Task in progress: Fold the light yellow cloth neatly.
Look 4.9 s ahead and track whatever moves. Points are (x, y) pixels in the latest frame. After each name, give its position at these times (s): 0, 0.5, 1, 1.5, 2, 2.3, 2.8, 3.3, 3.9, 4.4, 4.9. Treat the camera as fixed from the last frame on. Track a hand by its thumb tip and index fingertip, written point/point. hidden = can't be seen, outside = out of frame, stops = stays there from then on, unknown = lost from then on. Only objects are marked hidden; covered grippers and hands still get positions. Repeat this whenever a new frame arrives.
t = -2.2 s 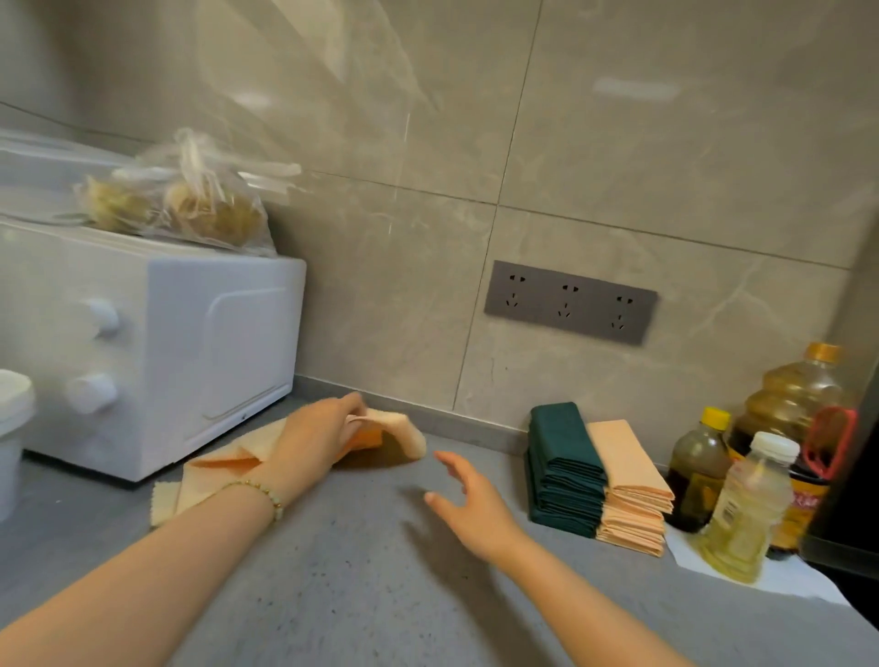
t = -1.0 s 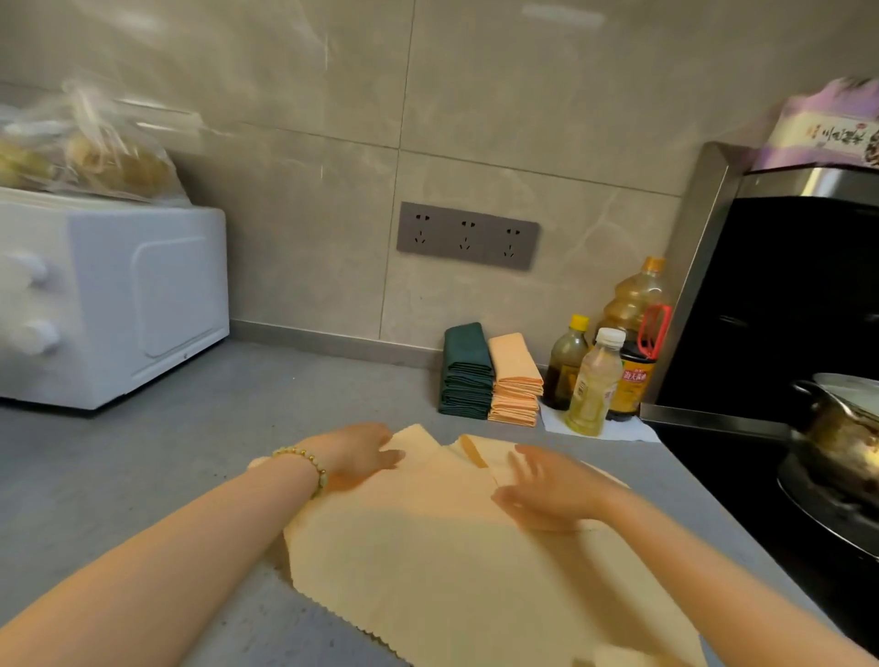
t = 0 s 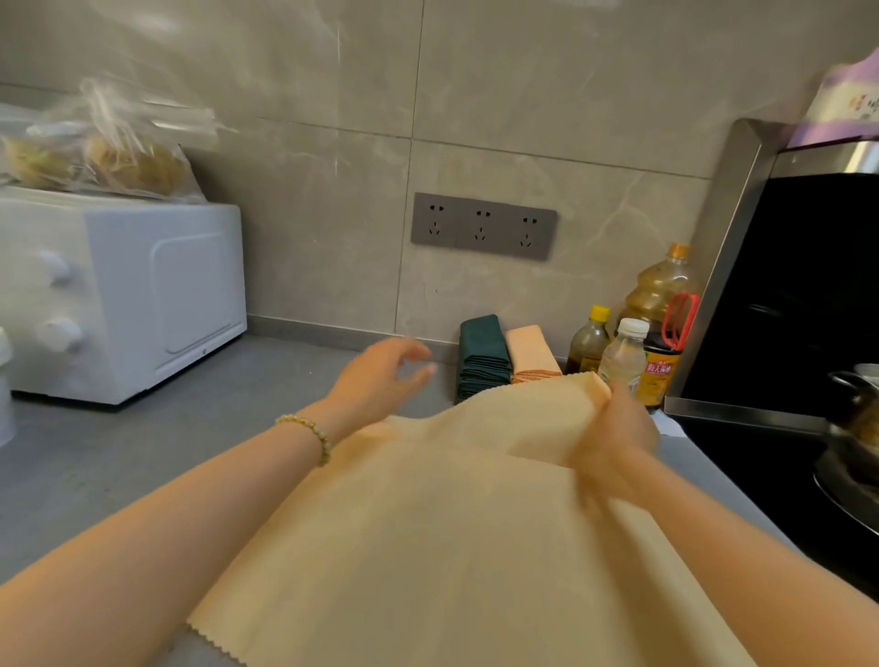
light yellow cloth: (460, 536) (465, 539) (463, 571) (484, 610) (477, 595) (488, 646) (495, 592) (453, 563) (469, 548) (494, 550) (491, 550)
left hand: (434, 362)/(430, 354) (449, 437)/(445, 425) (492, 521)/(493, 469) outside/(470, 586) (446, 664)/(434, 645) outside (425, 554)/(375, 535) (475, 545)/(455, 493) (509, 571)/(487, 505) (397, 526)/(382, 505) (368, 488)/(353, 466)
right hand: (610, 405)/(607, 404) (547, 452)/(544, 442) (538, 473)/(538, 436) outside/(489, 614) outside outside (629, 586)/(665, 593) (529, 524)/(543, 526) (582, 490)/(587, 462) (477, 517)/(468, 496) (477, 517)/(472, 492)

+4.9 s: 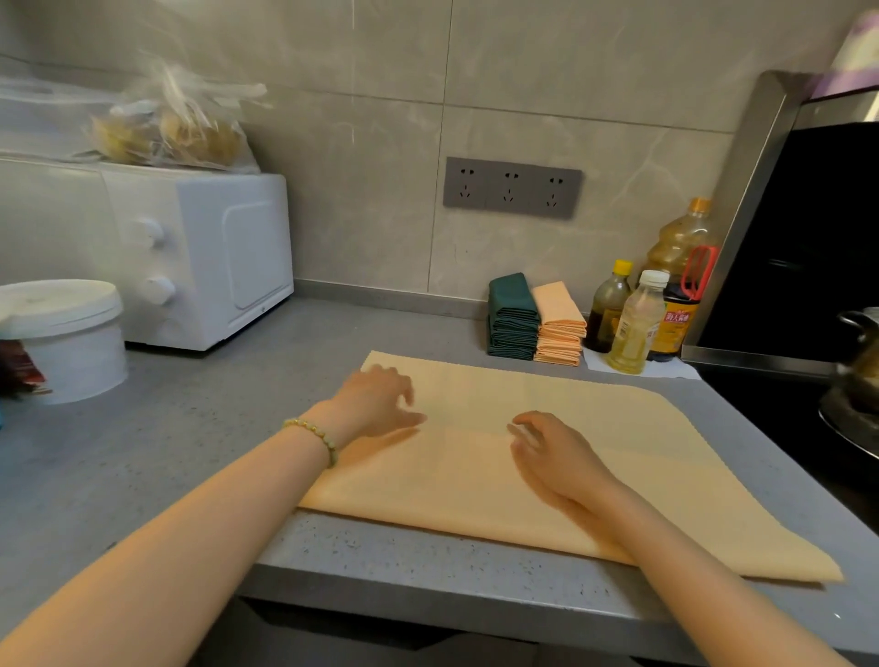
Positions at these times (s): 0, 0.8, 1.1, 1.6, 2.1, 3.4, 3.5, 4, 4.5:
left hand: (425, 412)/(409, 397) (462, 419)/(451, 429) (461, 421)/(453, 425) (518, 454)/(520, 425) (563, 482)/(539, 436) (480, 466)/(487, 436) (461, 463)/(469, 433) (413, 446)/(402, 417) (480, 446)/(458, 414)
right hand: (517, 435)/(511, 418) (586, 438)/(594, 442) (586, 441)/(594, 444) (541, 463)/(531, 450) (633, 484)/(631, 452) (545, 467)/(535, 439) (546, 467)/(534, 439) (543, 465)/(532, 446) (532, 429)/(534, 435)

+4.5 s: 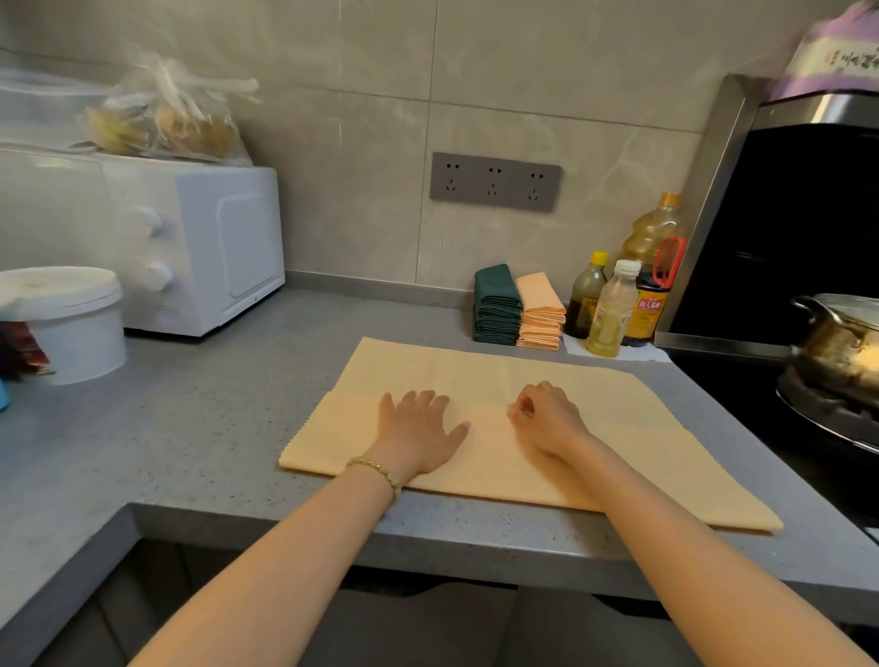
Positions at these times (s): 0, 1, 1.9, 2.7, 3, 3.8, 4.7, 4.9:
light yellow cloth: (505, 429) (504, 429) (494, 438) (503, 450) (505, 451) (507, 458) (503, 447) (501, 448)
left hand: (465, 420)/(444, 393) (467, 417)/(442, 389) (484, 363)/(479, 350) (441, 438)/(389, 422) (505, 477)/(509, 423) (530, 509)/(528, 508) (497, 424)/(496, 401) (497, 422)/(496, 398)
right hand: (513, 405)/(515, 411) (503, 426)/(504, 404) (506, 428)/(506, 400) (579, 454)/(560, 444) (577, 464)/(555, 450) (570, 504)/(554, 498) (543, 418)/(528, 407) (500, 413)/(496, 384)

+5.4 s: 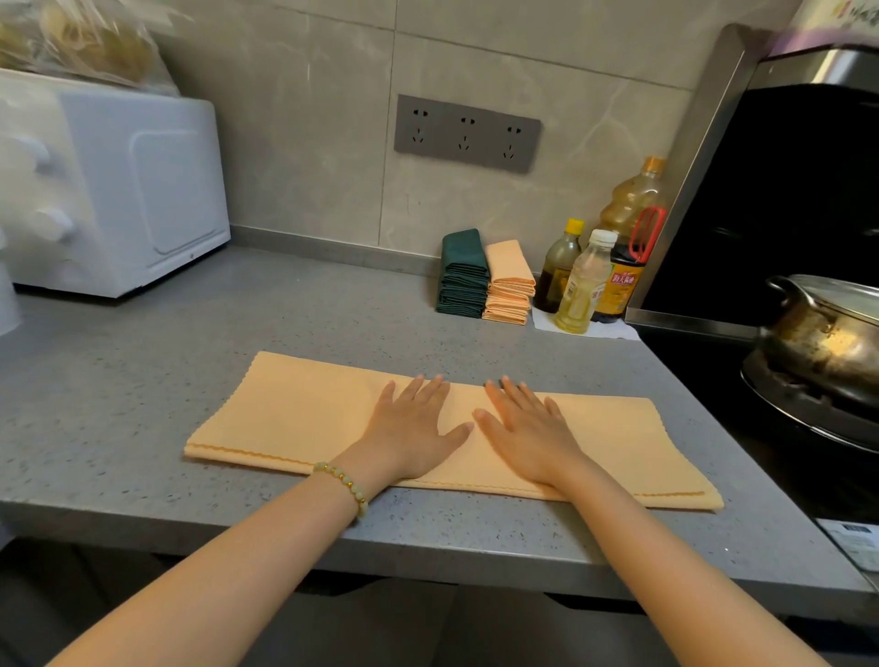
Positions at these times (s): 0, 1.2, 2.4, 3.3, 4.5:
light yellow cloth: (453, 433) (479, 431) (479, 433) (488, 470) (517, 427)
left hand: (468, 419)/(447, 376) (469, 404)/(466, 372) (436, 416)/(442, 383) (441, 439)/(466, 420) (464, 425)/(448, 455)
right hand: (479, 408)/(486, 376) (483, 402)/(488, 375) (455, 421)/(457, 382) (510, 550)/(495, 466) (574, 420)/(586, 443)

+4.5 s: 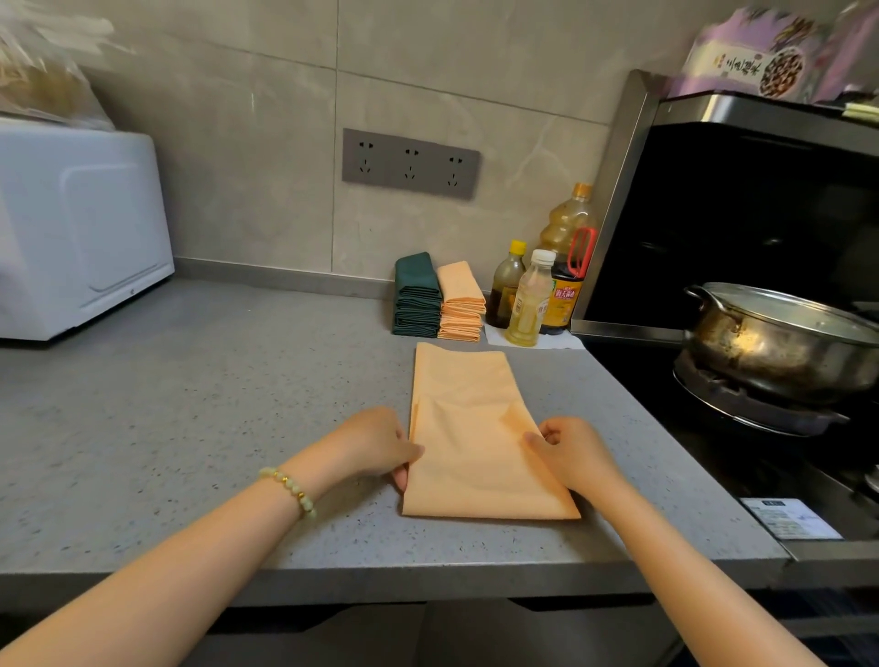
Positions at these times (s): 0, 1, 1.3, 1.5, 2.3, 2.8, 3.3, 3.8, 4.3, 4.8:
light yellow cloth: (474, 440) (465, 436) (466, 442) (466, 442) (468, 435) (466, 431) (466, 473) (460, 398) (451, 411) (450, 413)
left hand: (424, 443)/(409, 474) (471, 454)/(462, 410) (480, 475)/(442, 410) (475, 494)/(429, 410) (451, 523)/(449, 439) (411, 460)/(437, 446) (417, 507)/(438, 454) (412, 390)/(389, 424) (396, 412)/(383, 431) (422, 363)/(411, 345)
right hand: (527, 429)/(539, 450) (475, 448)/(469, 415) (491, 448)/(491, 414) (498, 449)/(492, 416) (517, 524)/(501, 448) (527, 479)/(495, 447) (515, 504)/(491, 443) (493, 401)/(514, 421) (498, 402)/(511, 417) (480, 372)/(482, 350)

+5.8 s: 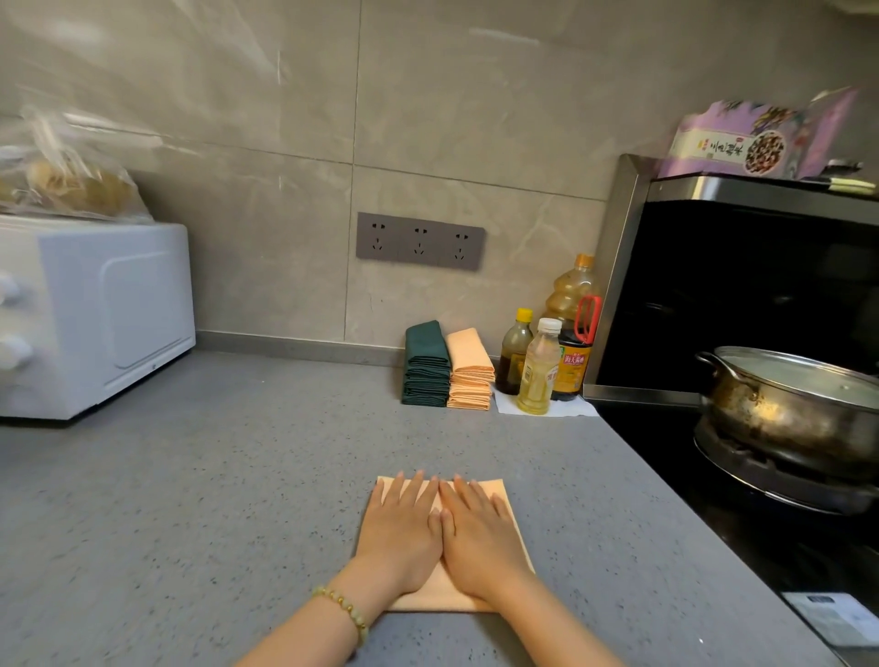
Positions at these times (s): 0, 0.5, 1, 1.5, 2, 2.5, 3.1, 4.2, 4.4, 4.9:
light yellow cloth: (444, 543) (450, 544) (445, 547) (452, 530) (451, 535) (450, 535) (459, 535) (441, 491) (459, 499) (477, 345)
left hand: (437, 501)/(435, 465) (438, 531)/(400, 474) (416, 594)/(412, 540) (379, 559)/(407, 544) (398, 531)/(396, 492) (404, 508)/(403, 511) (427, 521)/(424, 477) (426, 490)/(396, 480) (440, 484)/(426, 498) (459, 340)/(449, 322)
right hand: (444, 503)/(442, 471) (495, 512)/(490, 480) (495, 553)/(474, 541) (512, 573)/(493, 550) (507, 522)/(520, 541) (499, 510)/(510, 488) (431, 523)/(425, 488) (515, 490)/(512, 479) (480, 489)/(474, 486) (483, 351)/(500, 323)

